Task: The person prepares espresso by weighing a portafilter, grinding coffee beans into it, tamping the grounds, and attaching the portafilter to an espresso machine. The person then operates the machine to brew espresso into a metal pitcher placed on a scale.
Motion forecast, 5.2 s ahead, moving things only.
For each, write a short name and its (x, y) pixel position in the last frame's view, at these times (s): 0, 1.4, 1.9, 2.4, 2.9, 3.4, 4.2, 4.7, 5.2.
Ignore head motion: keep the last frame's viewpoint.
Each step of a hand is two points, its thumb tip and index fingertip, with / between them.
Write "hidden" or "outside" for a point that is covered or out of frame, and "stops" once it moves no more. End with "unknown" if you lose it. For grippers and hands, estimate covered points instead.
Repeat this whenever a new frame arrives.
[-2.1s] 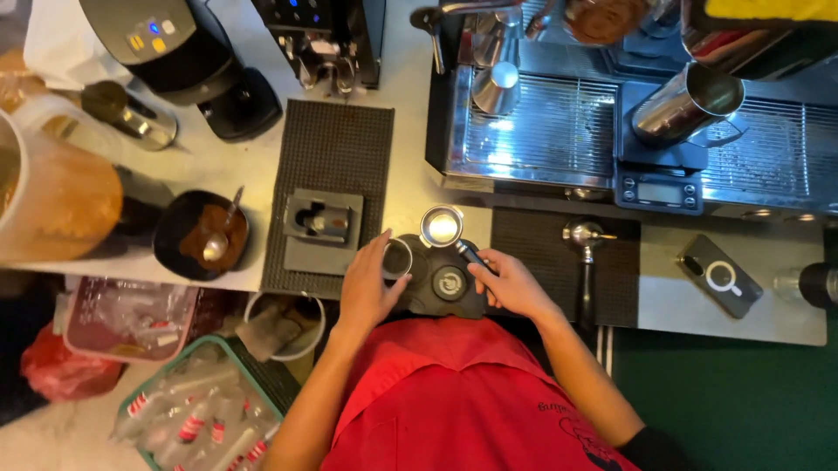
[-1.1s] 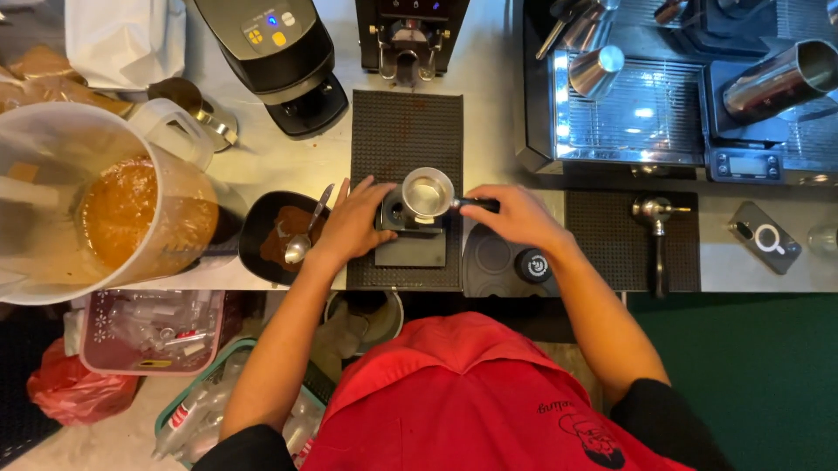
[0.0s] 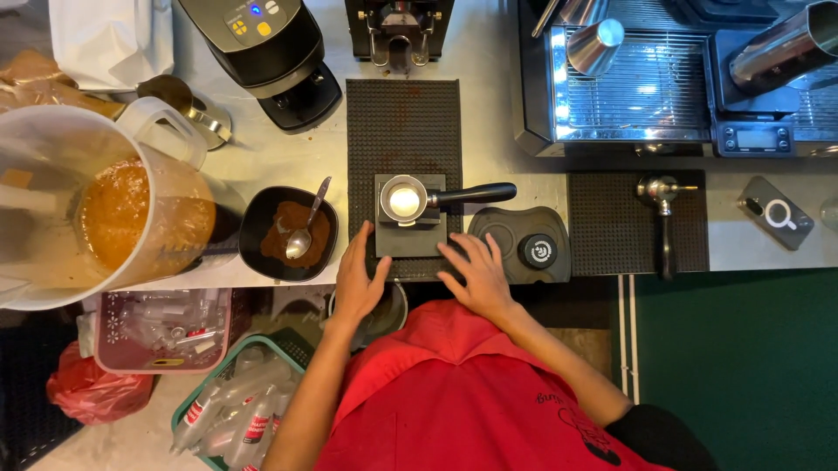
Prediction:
black-handled steel portafilter: (431, 199) (431, 199) (431, 199) (431, 199) (431, 199) (431, 201) (418, 95) (403, 70) (405, 71)
metal dosing ring: (403, 198) (403, 198) (403, 198) (403, 198) (403, 198) (403, 200) (409, 63) (401, 36) (401, 33)
left hand: (386, 257)/(365, 223) (397, 269)/(369, 223) (409, 275)/(372, 223) stops
right hand: (440, 274)/(439, 246) (436, 256)/(453, 207) (436, 261)/(454, 217) (435, 260)/(454, 218) (435, 261)/(454, 218) (448, 192)/(457, 181) (431, 124)/(424, 146) (403, 91)/(393, 109) (459, 202)/(455, 184)

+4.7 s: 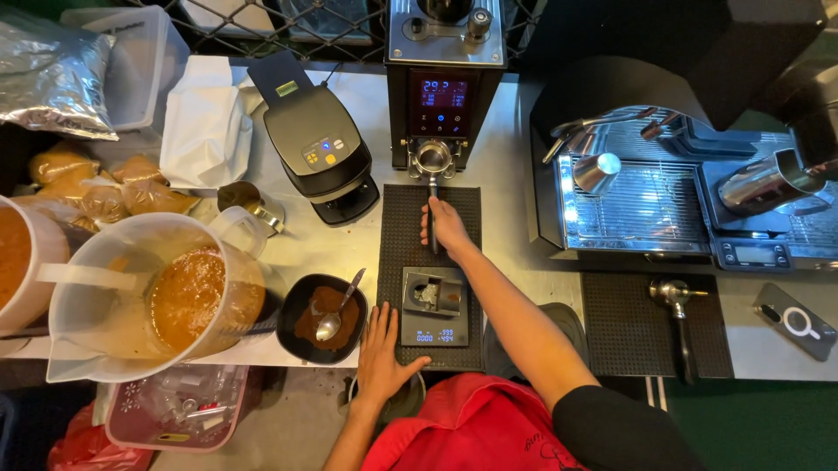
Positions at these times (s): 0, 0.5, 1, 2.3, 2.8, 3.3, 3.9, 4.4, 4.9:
right hand: (432, 197)/(423, 211) (480, 295)/(476, 278) (475, 330)/(471, 309) (474, 331)/(473, 307) (452, 232)/(457, 217) (430, 225)/(434, 219) (427, 222)/(429, 217) (512, 456)/(470, 455) outside

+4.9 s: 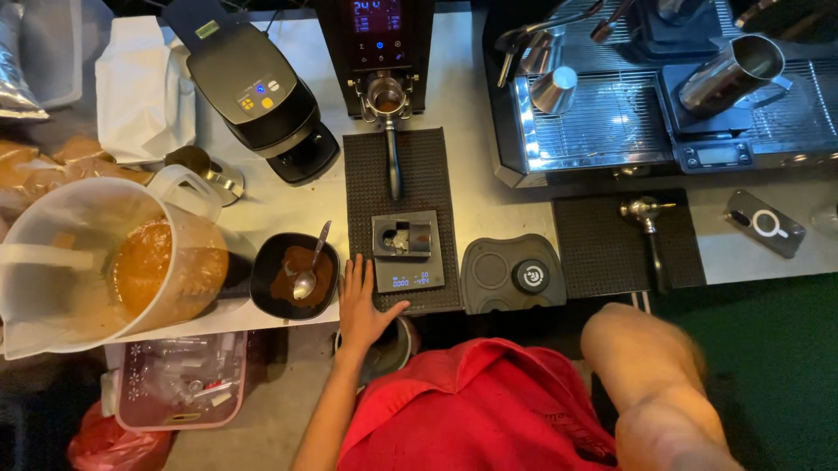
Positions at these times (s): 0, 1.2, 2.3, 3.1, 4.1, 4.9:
left hand: (408, 302)/(368, 259) (606, 251)/(598, 226) (723, 173)/(704, 144) (621, 256)/(610, 237) (608, 252)/(605, 235) (608, 252)/(605, 236)
right hand: (666, 457)/(650, 468) (620, 244)/(618, 223) (783, 155)/(775, 139) outside (671, 227)/(664, 216) (674, 226)/(666, 214)

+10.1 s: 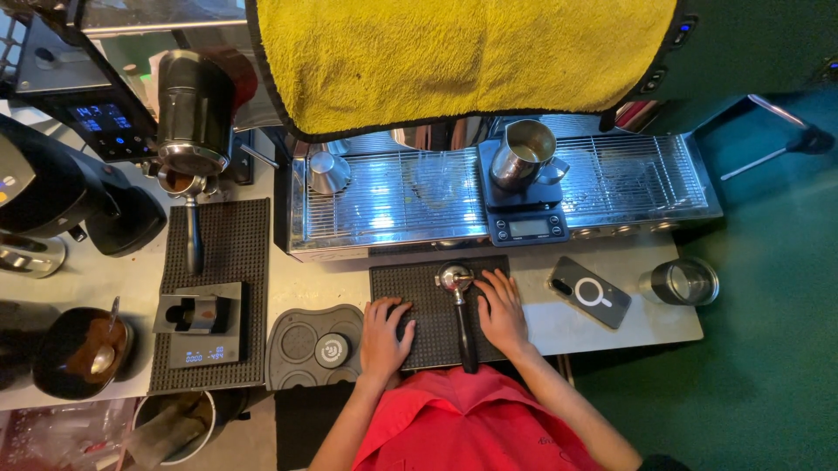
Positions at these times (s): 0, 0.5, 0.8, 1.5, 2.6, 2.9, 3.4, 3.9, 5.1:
black digital scale with round buttons: (526, 204) (526, 204) (526, 204) (526, 204) (524, 203) (517, 205) (484, 211) stops
steel pitcher with handle: (524, 154) (524, 154) (524, 154) (524, 154) (524, 154) (518, 155) (487, 161) stops
left hand: (412, 321)/(409, 305) (412, 321)/(409, 305) (412, 322)/(409, 305) (411, 321)/(408, 305) (496, 257)/(471, 224) (492, 250)/(477, 226) (454, 260)/(437, 238) (520, 309)/(513, 295) (545, 267)/(546, 262)
right hand: (480, 295)/(475, 283) (480, 296)/(475, 283) (490, 288)/(484, 277) (620, 122)/(687, 43) (568, 228)/(566, 208) (554, 232)/(553, 206) (535, 243)/(534, 217) (819, 134)/outside outside

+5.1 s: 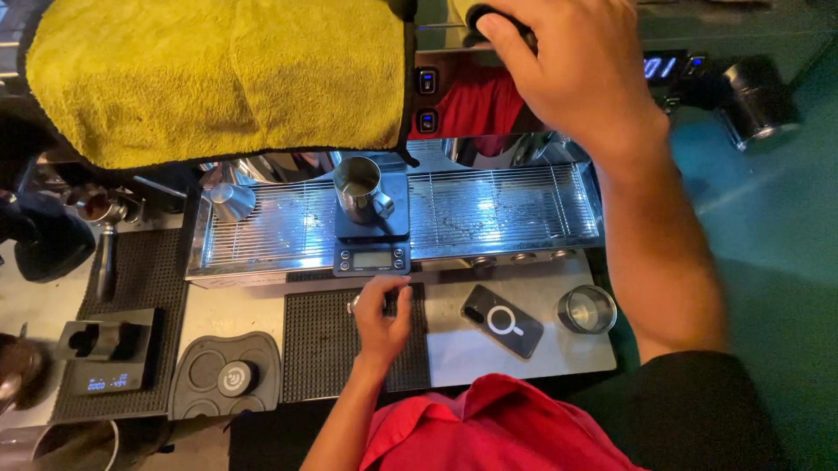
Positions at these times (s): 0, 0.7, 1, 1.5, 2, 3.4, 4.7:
narrow folded yellow towel: (474, 16) (498, 78) (474, 82) (486, 94) stops
phone with white ring on its case: (501, 321) (501, 321) (501, 321) (501, 321) (494, 319) (507, 321) (530, 331)
left hand: (403, 290)/(406, 285) (411, 312)/(415, 307) (414, 325)/(417, 318) (410, 331)/(409, 323) (430, 333)/(425, 321) stops
right hand: (493, 30)/(494, 14) (490, 151)/(500, 103) (456, 132)/(470, 64) (525, 265)/(523, 247) (485, 323)/(484, 302) (500, 341)/(509, 311) (469, 342)/(470, 316)

